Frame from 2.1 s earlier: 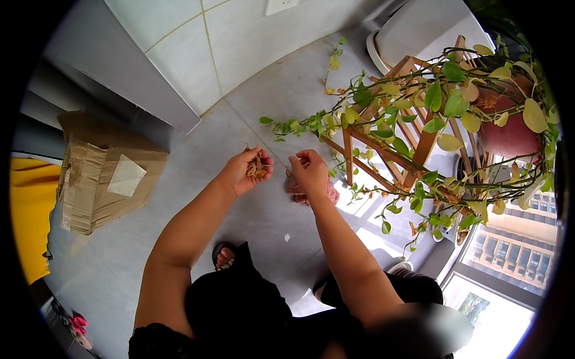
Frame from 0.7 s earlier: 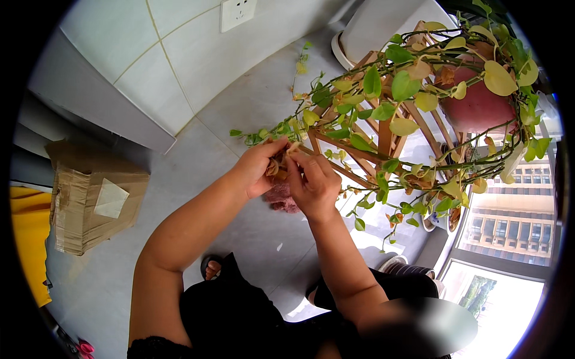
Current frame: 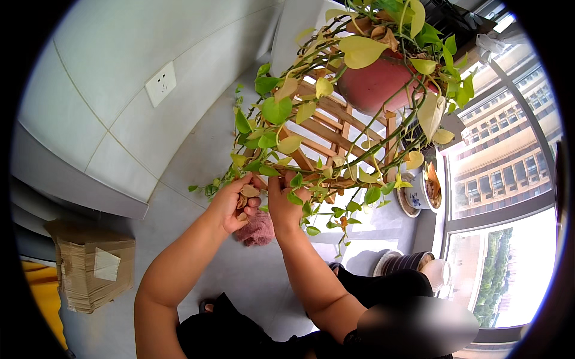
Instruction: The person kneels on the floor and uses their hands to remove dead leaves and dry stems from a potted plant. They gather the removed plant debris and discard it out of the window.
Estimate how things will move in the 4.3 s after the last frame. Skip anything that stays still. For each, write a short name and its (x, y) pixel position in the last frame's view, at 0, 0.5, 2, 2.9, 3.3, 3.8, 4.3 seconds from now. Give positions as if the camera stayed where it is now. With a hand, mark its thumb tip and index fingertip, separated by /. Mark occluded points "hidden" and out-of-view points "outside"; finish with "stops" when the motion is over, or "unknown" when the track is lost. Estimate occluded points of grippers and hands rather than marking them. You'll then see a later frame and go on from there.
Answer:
bunch of dry brown leaves and stems: (246, 198) (233, 219) hidden (398, 99) (409, 94) (396, 101) (398, 109)
left hand: (247, 173)/(254, 185) (236, 189)/(241, 201) (387, 32)/(406, 49) (371, 43)/(399, 76) (385, 40)/(409, 67) (374, 44)/(404, 53) (382, 50)/(401, 73)
right hand: (272, 174)/(280, 171) (242, 201)/(244, 197) (404, 107)/(426, 30) (419, 55)/(413, 48) (448, 43)/(440, 33) (424, 89)/(425, 76) (459, 43)/(451, 32)

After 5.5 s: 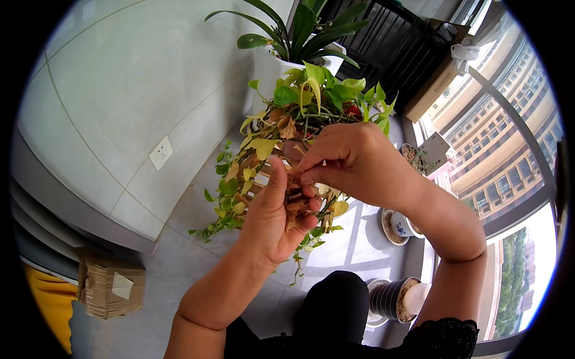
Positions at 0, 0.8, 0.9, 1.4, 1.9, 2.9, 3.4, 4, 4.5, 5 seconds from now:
bunch of dry brown leaves and stems: (296, 203) (295, 207) (294, 212) (293, 201) (289, 196) (265, 178) (275, 188) (268, 182) (265, 178) (263, 178)
left hand: (279, 159)/(302, 179) (296, 164)/(310, 168) (296, 165)/(311, 168) (295, 166)/(303, 168) (281, 161)/(297, 169) (255, 143)/(267, 153) (275, 150)/(283, 164) (265, 149)/(267, 161) (256, 144)/(265, 161) (256, 145)/(263, 151)
right hand: (317, 177)/(311, 169) (337, 154)/(335, 148) (323, 180)/(321, 174) (343, 145)/(346, 141) (317, 168)/(316, 162) (288, 129)/(283, 123) (320, 147)/(314, 140) (291, 120)/(288, 113) (273, 131)/(271, 129) (286, 76)/(280, 70)

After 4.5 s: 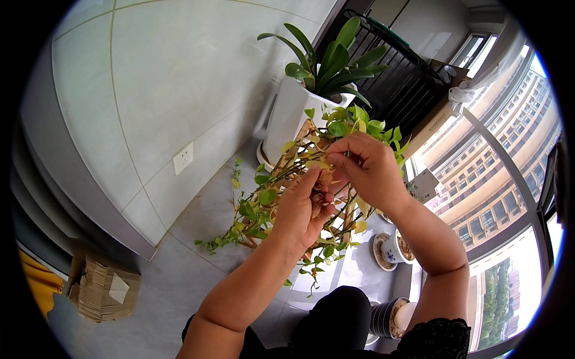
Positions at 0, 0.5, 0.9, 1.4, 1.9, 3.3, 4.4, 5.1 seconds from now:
bunch of dry brown leaves and stems: (319, 194) (314, 194) (315, 195) (312, 194) (304, 188) (306, 189) (296, 182) (325, 207)
left hand: (315, 165)/(319, 180) (313, 166)/(316, 172) (313, 167)/(317, 172) (312, 164)/(316, 170) (298, 157)/(304, 164) (302, 159)/(308, 168) (295, 152)/(305, 158) (335, 189)/(334, 193)
right hand: (337, 157)/(335, 155) (339, 112)/(334, 106) (349, 130)/(342, 129) (342, 108)/(340, 109) (325, 140)/(321, 136) (336, 126)/(327, 120) (338, 117)/(341, 116) (354, 224)/(357, 218)

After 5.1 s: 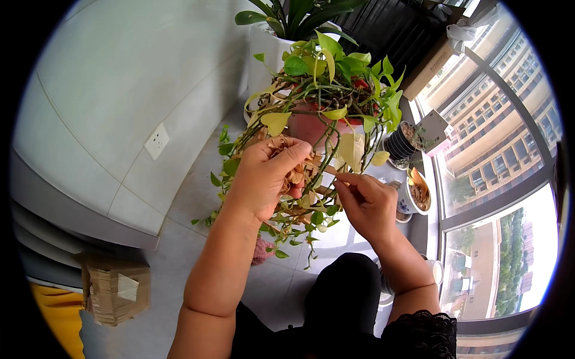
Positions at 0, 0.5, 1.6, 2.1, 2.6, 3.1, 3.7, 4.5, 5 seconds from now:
bunch of dry brown leaves and stems: (295, 169) (294, 165) (236, 144) (197, 138) (224, 145) (218, 144) (216, 140) (231, 145) (233, 145)
left hand: (303, 143)/(305, 148) (308, 158)/(308, 159) (240, 115)/(249, 121) (193, 112)/(201, 117) (233, 127)/(238, 121) (226, 125)/(233, 128) (223, 119)/(230, 124) (242, 125)/(248, 126) (236, 123)/(244, 128)
right hand: (341, 184)/(343, 177) (322, 168)/(324, 158) (320, 184)/(326, 167) (250, 154)/(247, 154) (233, 105)/(236, 101) (234, 109)/(234, 101) (275, 135)/(280, 135) (260, 116)/(264, 115) (242, 117)/(244, 109)

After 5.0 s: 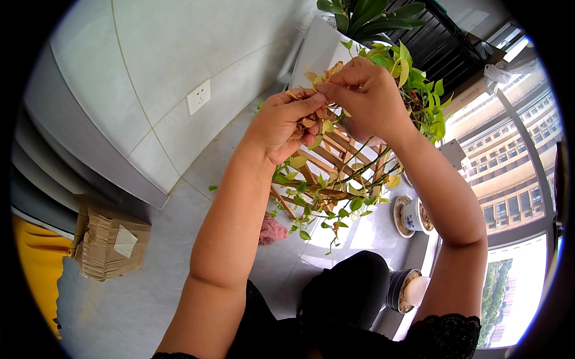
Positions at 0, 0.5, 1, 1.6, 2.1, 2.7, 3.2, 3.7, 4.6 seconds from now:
bunch of dry brown leaves and stems: (310, 113) (287, 101) (292, 102) (318, 109) (327, 108) (305, 107) (292, 106) (354, 160) (330, 224)
left hand: (320, 94)/(324, 101) (301, 85)/(304, 92) (304, 86)/(307, 93) (333, 88)/(336, 95) (339, 96)/(339, 108) (319, 107)/(314, 116) (306, 89)/(307, 97) (366, 141)/(362, 156) (336, 209)/(339, 218)
right hand: (328, 90)/(328, 84) (345, 128)/(341, 125) (352, 131)/(346, 126) (354, 81)/(355, 82) (343, 79)/(348, 79) (369, 174)/(370, 165) (349, 125)/(341, 108) (383, 184)/(384, 179) (351, 242)/(352, 227)

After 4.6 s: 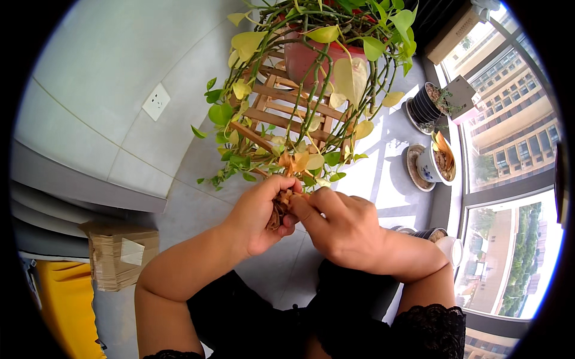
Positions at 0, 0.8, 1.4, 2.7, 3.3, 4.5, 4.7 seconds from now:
bunch of dry brown leaves and stems: (284, 199) (280, 205) (267, 206) (270, 196) (282, 196) (270, 182) (271, 184)
left hand: (290, 180)/(294, 191) (284, 188)/(287, 198) (271, 186)/(274, 198) (273, 180)/(283, 190) (290, 189)/(297, 192) (271, 174)/(275, 182) (273, 174)/(275, 183)
right hand: (311, 220)/(304, 201) (297, 160)/(310, 152) (296, 201)/(280, 192) (318, 160)/(319, 156) (312, 200)/(311, 201) (306, 181)/(306, 174) (305, 190)/(307, 184)

